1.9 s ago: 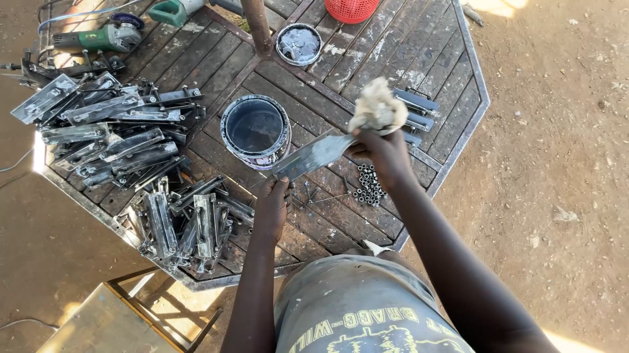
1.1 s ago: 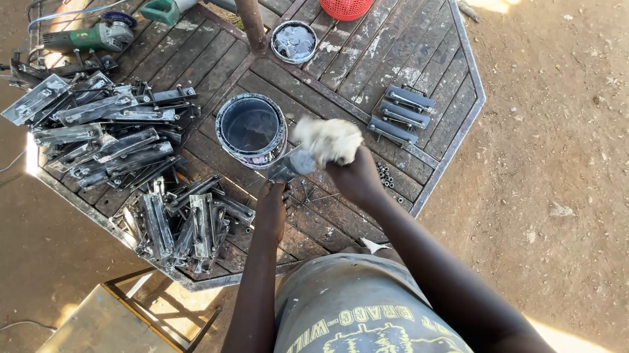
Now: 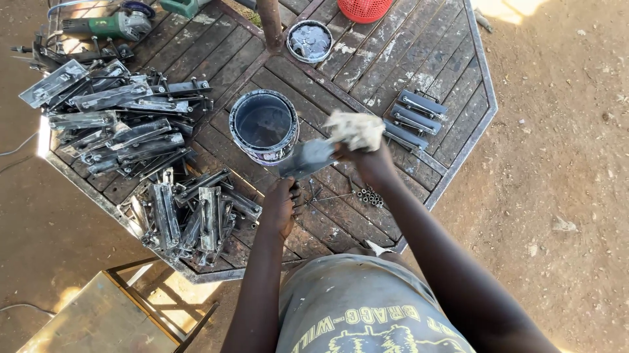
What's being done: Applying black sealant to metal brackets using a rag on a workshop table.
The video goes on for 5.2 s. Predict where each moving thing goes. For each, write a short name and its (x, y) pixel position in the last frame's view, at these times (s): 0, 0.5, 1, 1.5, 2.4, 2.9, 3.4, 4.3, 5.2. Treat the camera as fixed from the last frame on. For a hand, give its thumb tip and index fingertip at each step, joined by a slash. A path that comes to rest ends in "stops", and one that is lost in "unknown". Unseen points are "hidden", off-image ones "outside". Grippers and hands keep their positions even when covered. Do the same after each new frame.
paintbrush with rag-wrapped handle: (339, 142) (351, 133) (359, 121) (366, 127) (399, 125) (373, 154) (368, 152) (384, 172) (384, 172)
flat metal plate with holes: (303, 161) (310, 153) (311, 147) (324, 163) (306, 168) (305, 155) (287, 155) (265, 177) (254, 165)
metal strip with two long bolts: (303, 192) (303, 192) (303, 192) (303, 192) (303, 192) (303, 192) (303, 192) (298, 188) (366, 139)
left hand: (294, 179)/(298, 186) (295, 172)/(297, 180) (290, 167)/(298, 178) (298, 177)/(298, 185) (273, 184)/(277, 184) (276, 171)/(279, 177) (266, 171)/(272, 178) (271, 207)/(272, 212) (276, 193)/(278, 197)
right hand: (337, 146)/(345, 134) (350, 137)/(351, 128) (350, 134)/(358, 126) (363, 124)/(365, 116) (392, 121)/(399, 117) (368, 151)/(374, 147) (361, 153)/(363, 151) (301, 199)/(308, 196) (376, 143)/(368, 149)

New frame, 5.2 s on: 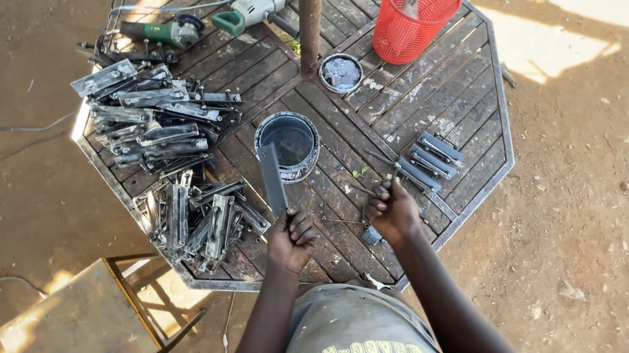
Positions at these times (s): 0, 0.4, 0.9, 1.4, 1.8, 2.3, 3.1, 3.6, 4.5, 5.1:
flat metal plate with holes: (273, 180) (284, 174) (295, 169) (294, 169) (295, 167) (300, 166) (306, 161) (321, 164) (336, 209) (333, 198)
metal strip with two long bolts: (385, 175) (340, 175) (341, 173) (338, 177) (344, 182) (345, 186) (351, 178) (337, 178) (331, 203) (330, 197)
left hand: (289, 210)/(290, 215) (298, 212)/(297, 217) (306, 211)/(304, 216) (305, 211)/(303, 218) (305, 209)/(304, 217) (305, 209)/(305, 216) (312, 203)/(308, 210) (321, 206)/(317, 215) (322, 215)/(323, 226) (308, 180)/(305, 204)
right hand: (393, 179)/(385, 184) (352, 168)/(343, 181) (358, 163)/(347, 179) (355, 165)/(345, 183) (361, 171)/(351, 186) (363, 176)/(354, 190) (370, 170)/(358, 184) (353, 169)/(340, 176) (337, 198)/(325, 187) (337, 195)/(348, 199)

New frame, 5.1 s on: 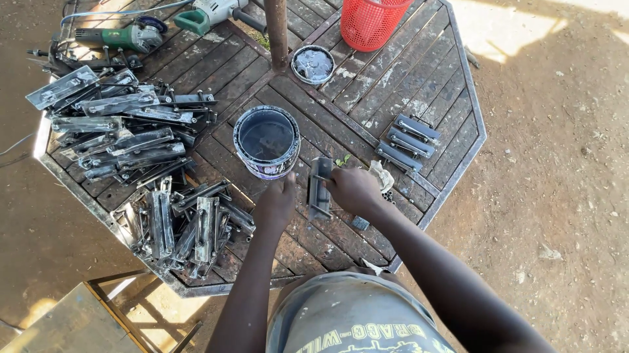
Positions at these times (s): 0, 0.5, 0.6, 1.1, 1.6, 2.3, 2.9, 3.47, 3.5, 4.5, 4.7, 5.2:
paintbrush with rag-wrapped handle: (376, 190) (376, 190) (376, 190) (376, 190) (377, 195) (286, 110) (302, 120) (323, 154) (322, 153) (336, 147) (335, 148) (328, 152)
flat metal plate with holes: (319, 188) (312, 199) (302, 198) (289, 194) (261, 188) (230, 178) (228, 176) (239, 166) (239, 165) (247, 150) stops
metal strip with two long bolts: (316, 186) (315, 208) (309, 208) (283, 205) (252, 202) (225, 194) (222, 192) (233, 183) (233, 182) (241, 169) stops
left hand: (293, 172)/(292, 198) (309, 200)/(322, 222) (307, 193)/(320, 217) (295, 203)/(295, 221) (272, 208)/(241, 202) (243, 201)/(205, 186) (244, 197)/(202, 184) (258, 189)/(212, 171) (260, 187)/(213, 170) (268, 172)/(219, 156) stops
right hand: (324, 185)/(335, 188) (314, 201)/(318, 215) (311, 206)/(312, 215) (326, 203)/(327, 208) (367, 199)/(374, 210) (275, 116)/(279, 119) (287, 122)/(292, 127) (314, 147)/(316, 157) (311, 149)/(314, 157) (328, 141)/(329, 151) (325, 143)/(328, 151) (322, 146)/(321, 154)

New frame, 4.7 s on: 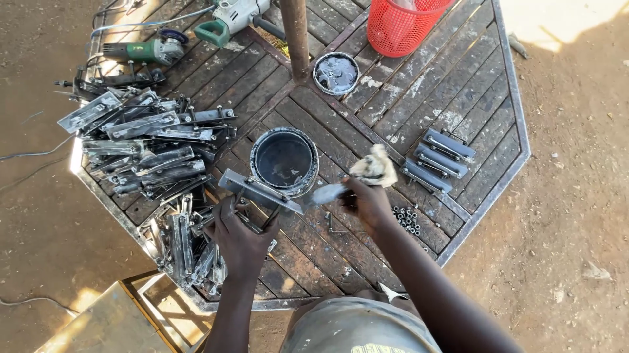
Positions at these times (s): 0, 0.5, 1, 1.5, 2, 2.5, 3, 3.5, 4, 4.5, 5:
paintbrush with rag-wrapped handle: (354, 180) (346, 185) (362, 190) (358, 208) (356, 204) (338, 170) (267, 147) (312, 149) (318, 168) (327, 179) (311, 182)
flat metal plate with holes: (260, 192) (260, 194) (265, 209) (292, 208) (290, 206) (263, 215) (239, 228) (247, 209) (250, 212) (270, 196) (272, 194)
left hand: (281, 213)/(231, 197) (281, 219)/(229, 198) (276, 214)/(239, 204) (303, 201)/(262, 199) (301, 199)/(262, 193) (272, 211)/(236, 217) (245, 221)/(211, 234) (249, 203)/(214, 208) (255, 202)/(224, 209) (273, 185)/(238, 195) (277, 178)/(244, 194)
right hand: (342, 179)/(346, 186) (338, 183)/(337, 190) (342, 198)/(342, 188) (333, 213)/(338, 204) (327, 212)/(340, 200) (326, 181)/(325, 176) (273, 157)/(287, 156) (312, 153)/(319, 155) (321, 167)/(321, 162) (322, 188)/(325, 179) (313, 198)/(319, 190)

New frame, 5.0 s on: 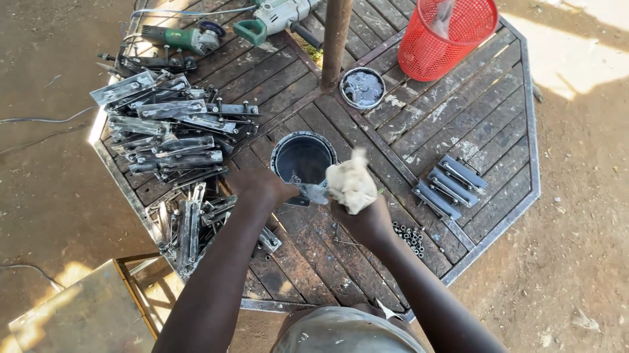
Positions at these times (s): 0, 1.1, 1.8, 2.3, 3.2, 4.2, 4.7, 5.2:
paintbrush with rag-wrapped handle: (339, 188) (388, 176) (392, 186) (370, 192) (373, 194) (383, 209) (348, 171) (350, 168)
flat metal plate with holes: (292, 195) (294, 169) (284, 180) (306, 180) (307, 189) (288, 237) (288, 232) (289, 230)
left hand: (300, 180)/(263, 191) (305, 196)/(264, 161) (298, 187)/(260, 173) (316, 187)/(281, 176) (322, 198)/(286, 186) (293, 234)/(260, 244) (295, 226)/(260, 240) (293, 223)/(258, 236)
right hand: (336, 205)/(342, 197) (390, 173)/(380, 180) (388, 185)/(391, 181) (366, 191)/(369, 189) (368, 198)/(371, 192) (387, 211)/(381, 214) (355, 176)/(356, 181) (359, 175)/(359, 177)

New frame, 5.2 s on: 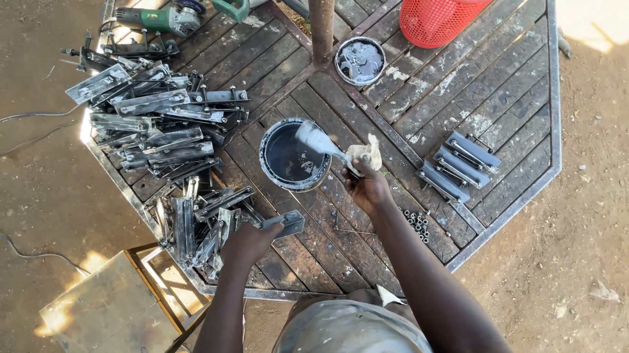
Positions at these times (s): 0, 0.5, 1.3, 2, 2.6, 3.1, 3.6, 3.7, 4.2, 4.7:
flat metal plate with holes: (280, 226) (279, 226) (305, 222) (319, 210) (332, 214) (335, 228) (334, 235) (335, 234) (361, 232) (403, 216)
metal strip with two long bolts: hidden hidden (291, 241) (307, 227) (318, 231) (320, 243) (321, 247) (322, 248) (348, 244) (388, 229)
metal strip with two bolts: (354, 227) (354, 227) (349, 234) (371, 197) (350, 213) (347, 231) (341, 241) (342, 239) (365, 233) (404, 216)
left hand: (283, 219)/(250, 231) (282, 221)/(249, 233) (294, 209)/(296, 240) (301, 206)/(319, 236) (313, 210)/(328, 243) (316, 218)/(331, 250) (323, 222)/(334, 250) (323, 222)/(334, 250) (351, 225)/(355, 252) (379, 206)/(396, 237)
right hand: (354, 162)/(354, 164) (333, 168)/(339, 165) (364, 247)/(362, 229) (376, 216)/(370, 211) (364, 238)/(359, 235) (363, 252)/(354, 242) (347, 260)/(348, 255) (350, 257)/(357, 252) (362, 266)/(375, 230) (415, 241)/(420, 215)

